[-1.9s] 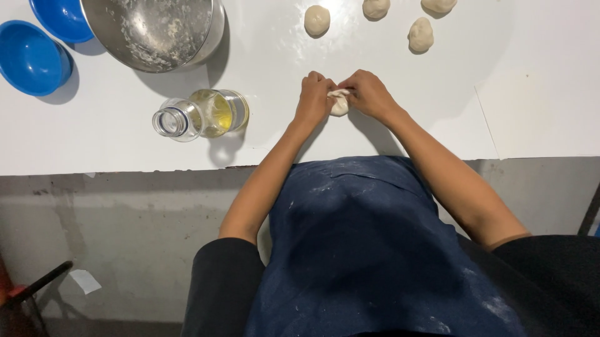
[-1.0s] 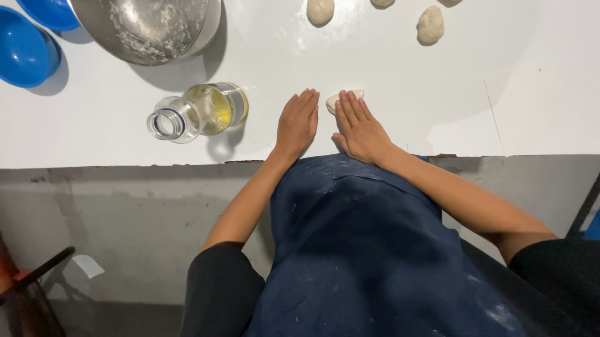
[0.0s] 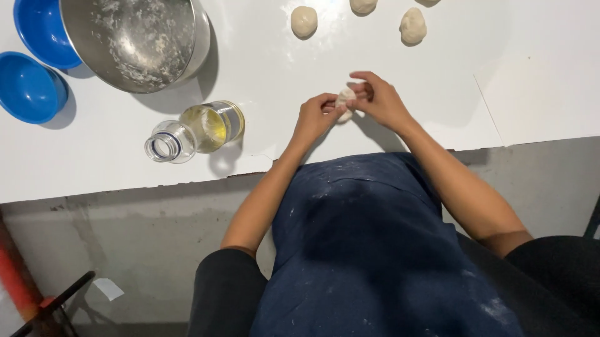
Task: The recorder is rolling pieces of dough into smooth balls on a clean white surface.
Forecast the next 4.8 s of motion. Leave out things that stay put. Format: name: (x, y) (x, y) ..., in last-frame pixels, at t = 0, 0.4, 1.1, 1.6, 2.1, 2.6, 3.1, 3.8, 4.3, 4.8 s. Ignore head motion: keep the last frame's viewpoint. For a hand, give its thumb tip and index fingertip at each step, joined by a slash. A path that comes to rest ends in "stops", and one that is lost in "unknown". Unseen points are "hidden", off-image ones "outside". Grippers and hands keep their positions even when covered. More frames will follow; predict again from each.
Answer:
small piece of white dough: (345, 103) (345, 104) (344, 101) (337, 79) (340, 80) (345, 88) (340, 97) (347, 88) (345, 81) (345, 91)
left hand: (348, 111)/(344, 100) (343, 108)/(339, 94) (340, 102)/(339, 89) (326, 95)/(328, 89) (324, 74)/(321, 61) (343, 79)/(337, 66) (337, 126)/(343, 107) (328, 108)/(338, 88) (333, 71)/(332, 65) (341, 91)/(335, 76)
right hand: (348, 103)/(352, 80) (348, 107)/(345, 92) (349, 103)/(352, 76) (321, 117)/(337, 80) (346, 76)/(342, 68) (347, 82)/(349, 71) (355, 121)/(349, 91) (323, 131)/(339, 90) (323, 108)/(340, 66) (350, 93)/(357, 77)

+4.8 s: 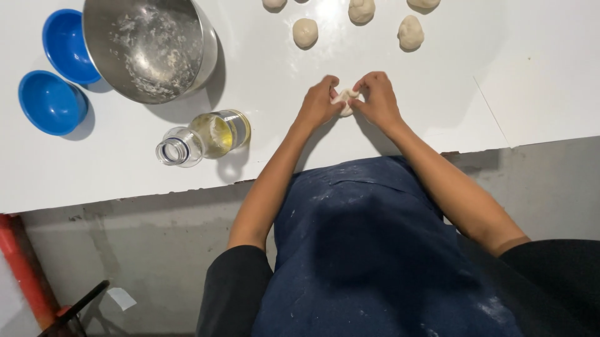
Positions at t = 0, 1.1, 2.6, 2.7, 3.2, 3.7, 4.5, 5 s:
small piece of white dough: (346, 101) (337, 109) (340, 95) (341, 98) (340, 111) (338, 118) (344, 123) (342, 120)
left hand: (343, 101)/(336, 88) (325, 126)/(332, 108) (336, 99)/(332, 87) (335, 104)/(330, 93) (342, 116)/(332, 99) (333, 122)/(337, 109) (335, 133)/(334, 109) (344, 135)/(342, 111)
right hand: (351, 103)/(357, 88) (346, 138)/(334, 116) (345, 104)/(354, 86) (344, 101)/(352, 84) (346, 111)/(339, 99) (351, 143)/(338, 118) (354, 151)/(348, 118) (352, 131)/(347, 104)

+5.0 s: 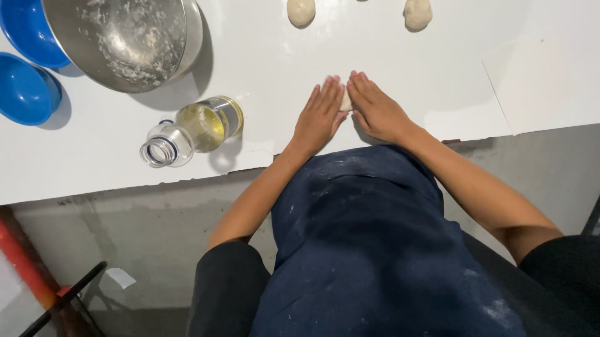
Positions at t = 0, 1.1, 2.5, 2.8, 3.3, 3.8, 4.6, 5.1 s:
small piece of white dough: (346, 99) (342, 88) (346, 115) (345, 117) (346, 115) (344, 117) (339, 121) (348, 83)
left hand: (348, 116)/(346, 88) (337, 99)/(336, 73) (347, 126)/(345, 104) (342, 129)/(341, 106) (335, 130)/(334, 103) (308, 132)/(305, 121) (301, 125)/(299, 118) (301, 122)/(300, 117)
right hand: (357, 111)/(351, 80) (328, 129)/(344, 80) (358, 114)/(353, 111) (356, 121)/(357, 109) (361, 123)/(365, 110) (328, 119)/(318, 105) (348, 149)/(330, 112) (342, 100)/(341, 75)

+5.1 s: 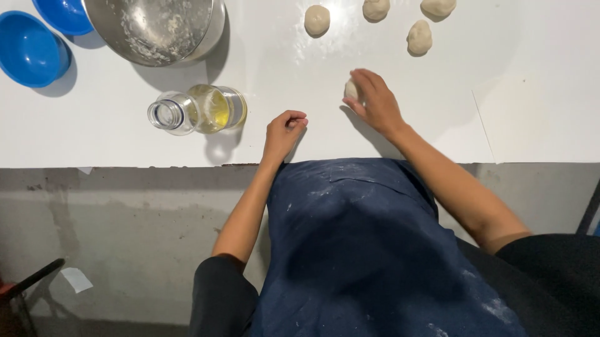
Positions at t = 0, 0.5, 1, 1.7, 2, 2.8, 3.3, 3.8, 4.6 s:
small piece of white dough: (352, 91) (356, 83) (340, 88) (348, 96) (351, 95) (350, 94) (357, 94) (354, 91) (353, 106)
left hand: (306, 121)/(305, 116) (319, 100)/(317, 97) (332, 89)/(330, 76) (344, 113)/(347, 81) (350, 109)/(353, 82) (348, 110)/(349, 80) (356, 110)/(360, 77) (343, 99)/(345, 82) (350, 119)/(358, 88)
right hand: (346, 105)/(348, 81) (348, 97)/(351, 69) (338, 105)/(343, 73) (365, 100)/(367, 71) (362, 100)/(358, 80) (360, 101)/(362, 80) (368, 100)/(371, 86) (363, 102)/(363, 91) (403, 117)/(404, 106)

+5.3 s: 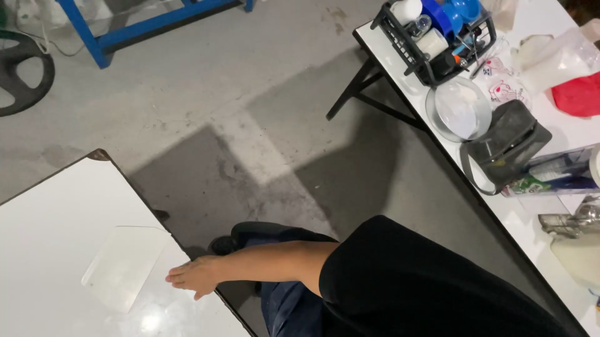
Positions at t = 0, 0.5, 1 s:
right hand: (193, 298)/(168, 283) (162, 288)/(152, 270) (139, 336)/(120, 333)

